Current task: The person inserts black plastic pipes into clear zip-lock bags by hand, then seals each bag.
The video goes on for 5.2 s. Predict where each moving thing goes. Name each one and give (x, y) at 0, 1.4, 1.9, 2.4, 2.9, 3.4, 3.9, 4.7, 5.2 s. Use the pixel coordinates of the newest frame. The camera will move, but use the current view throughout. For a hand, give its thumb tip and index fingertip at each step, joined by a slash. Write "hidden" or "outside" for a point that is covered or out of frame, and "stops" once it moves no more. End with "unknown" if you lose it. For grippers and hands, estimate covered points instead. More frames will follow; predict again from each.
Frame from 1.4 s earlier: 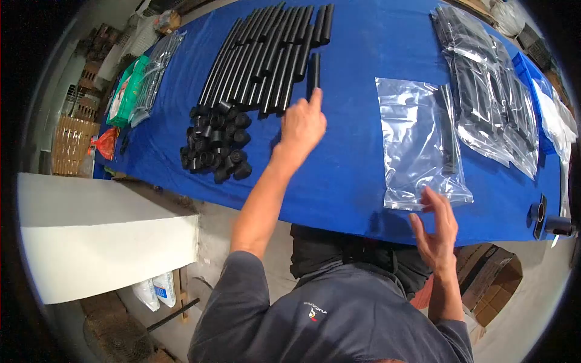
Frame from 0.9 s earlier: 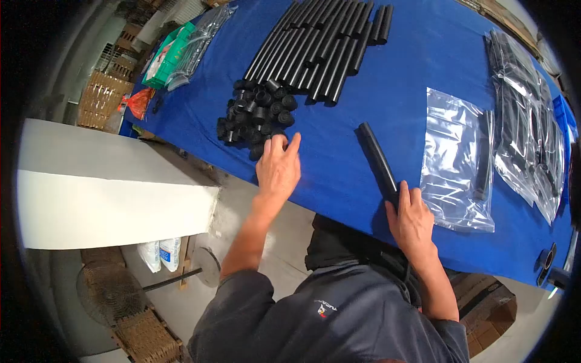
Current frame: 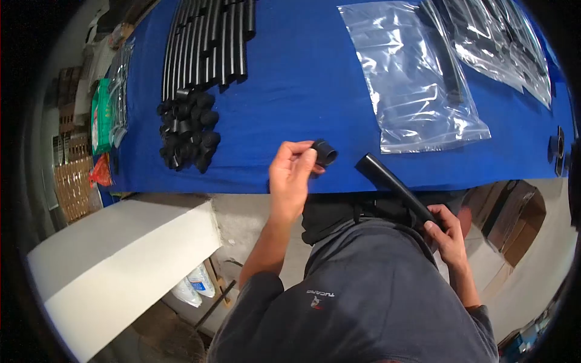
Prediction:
black plastic pipe: (402, 193) (379, 204) (423, 171) (394, 168) (196, 126) (221, 93) (224, 109) (482, 204) (471, 185)
black end cap: (324, 152) (334, 143) (336, 149) (340, 153) hidden hidden hidden (490, 140) (468, 132)
left hand: (311, 151)/(313, 146) (374, 207)/(365, 178) (348, 155)/(331, 114) (358, 160)/(350, 137) (353, 164)/(341, 133) (355, 162)/(348, 134) (357, 163)/(355, 130) (463, 227)/(467, 201) (417, 156)/(440, 144)
right hand: (426, 222)/(425, 213) (397, 232)/(391, 209) (469, 199)/(476, 179) (422, 177)/(428, 146) (242, 222)/(244, 200) (239, 187)/(244, 174) (276, 223)/(279, 196) (457, 259)/(472, 239) (464, 230)/(473, 213)

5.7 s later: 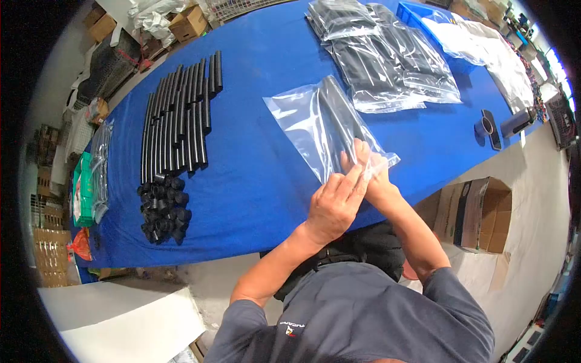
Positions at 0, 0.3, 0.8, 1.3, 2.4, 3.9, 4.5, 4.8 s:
black plastic pipe: (218, 71) (218, 71) (218, 71) (218, 68) (261, 182) (303, 241) (329, 212) (334, 204)
black end cap: hidden hidden hidden hidden (179, 209) (277, 203) (277, 203) (290, 207)
clear zip-lock bag: (329, 129) (336, 126) (347, 133) stops
left hand: (354, 191)/(365, 173) (351, 192)/(361, 173) (324, 209)/(333, 202) (234, 80)/(224, 70) (193, 214)/(184, 202) (310, 233)/(297, 213) (290, 219)/(265, 190) (301, 211)/(280, 182)
right hand: (343, 155)/(355, 155) (342, 146)/(355, 139) (370, 185)/(366, 164) (355, 201)/(368, 202) (276, 230)/(269, 189) (320, 264)/(314, 252) (381, 224)/(381, 208) (379, 215)/(384, 197)

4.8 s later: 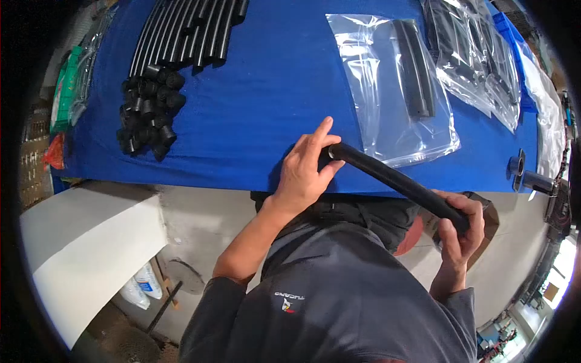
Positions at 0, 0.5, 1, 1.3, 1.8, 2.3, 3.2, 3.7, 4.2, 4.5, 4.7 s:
black plastic pipe: (399, 182) (337, 179) (268, 76) (277, 74) (438, 206) (419, 231) (403, 92) (401, 58) (408, 71) stops
black end cap: (328, 152) (336, 154) hidden hidden hidden (416, 190) (398, 45) (400, 23) stops
clear zip-lock bag: (393, 87) (393, 87) (393, 87) (393, 87) (393, 87) (393, 87) (403, 81) (405, 82) (398, 87) (415, 88) (415, 88)
left hand: (338, 162)/(332, 118) (339, 165)/(336, 142) (337, 168)/(334, 136) (337, 167)/(334, 128) (345, 172)/(357, 147) (410, 186)/(427, 181) (413, 173)/(441, 156) (403, 171)/(430, 153) (388, 181)/(399, 170) (276, 6)/outside (260, 13)/(259, 7)
right hand: (441, 218)/(451, 200) (375, 256)/(393, 202) (302, 222)/(307, 195) (287, 201)/(312, 172) (399, 259)/(425, 172) (424, 270)/(417, 277) (405, 136)/(414, 144) (399, 103)/(423, 100) (416, 158)/(429, 135) (401, 175)/(404, 170) (402, 175)/(406, 172)

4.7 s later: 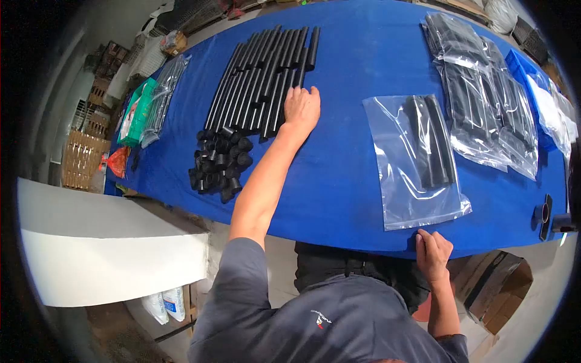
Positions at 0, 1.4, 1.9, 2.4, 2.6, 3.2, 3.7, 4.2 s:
black plastic pipe: (299, 77) (345, 175) (352, 173) (385, 245) (387, 246) (358, 257) (386, 242) (399, 242)
black end cap: (244, 160) (244, 160) (244, 156) (341, 206) (342, 206) (341, 205) (341, 205) (361, 217)
left hand: (311, 99)/(310, 92) (330, 209)/(327, 192) (253, 165)/(255, 154) (336, 213)/(342, 192) (336, 212)/(345, 196) (366, 259)/(361, 223) (336, 220)/(327, 187) (362, 225)/(365, 206)
right hand: (419, 236)/(421, 233) (338, 234)/(339, 199) (337, 223)/(342, 199) (391, 289)/(401, 261) (390, 282)/(396, 265) (358, 278)/(356, 264) (416, 271)/(417, 254) (422, 269)/(429, 246)

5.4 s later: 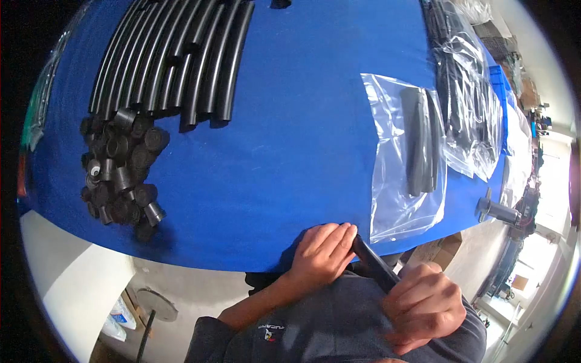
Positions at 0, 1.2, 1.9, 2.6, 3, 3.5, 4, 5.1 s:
black plastic pipe: (378, 267) (423, 264) (419, 162) (409, 146) (408, 152) stops
black plastic pipe: outside outside outside outside outside (291, 20) (330, 185) (363, 253)
black end cap: hidden (433, 231) (414, 115) (405, 97) stops
clear zip-lock bag: (406, 156) (402, 157) (420, 163) (409, 160) (410, 166) stops
left hand: (350, 252)/(354, 228) (391, 243)/(406, 236) (418, 256)/(443, 247) (402, 253)/(420, 242) (348, 20)/(344, 0) (324, 57)/(317, 51) (206, 205)/(188, 191) (327, 236)/(341, 220)
right hand: (388, 350)/(397, 332) (409, 300)/(412, 290) (407, 213)/(415, 212) (399, 202)/(422, 180) (408, 234)/(421, 224) (412, 245)/(417, 242) (334, 253)/(358, 221) (375, 277)/(378, 263)

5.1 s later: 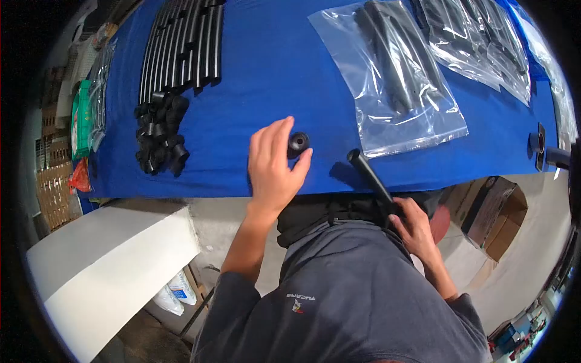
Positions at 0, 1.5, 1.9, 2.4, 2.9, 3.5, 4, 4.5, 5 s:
black plastic pipe: (377, 188) (416, 180) (397, 174) (248, 167) (180, 127) (187, 96) (345, 180) (419, 220) (432, 198)
black end cap: (299, 142) (325, 154) (332, 156) (331, 155) hidden hidden (334, 159) (414, 167) (420, 145)
clear zip-lock bag: (390, 77) (390, 77) (390, 77) (390, 77) (390, 77) (390, 77) (390, 77) (390, 77) (405, 76)
left hand: (299, 146)/(291, 117) (334, 161)/(326, 131) (339, 166)/(333, 139) (336, 168)/(325, 139) (337, 169)/(328, 138) (337, 171)/(330, 135) (336, 170)/(332, 141) (409, 174)/(425, 158) (382, 148)/(383, 134)
right hand: (392, 217)/(394, 199) (470, 206)/(478, 192) (441, 191)/(455, 178) (287, 263)/(298, 197) (238, 209)/(252, 192) (247, 195)/(263, 177) (359, 247)/(369, 153) (421, 263)/(421, 256) (439, 240)/(434, 240)

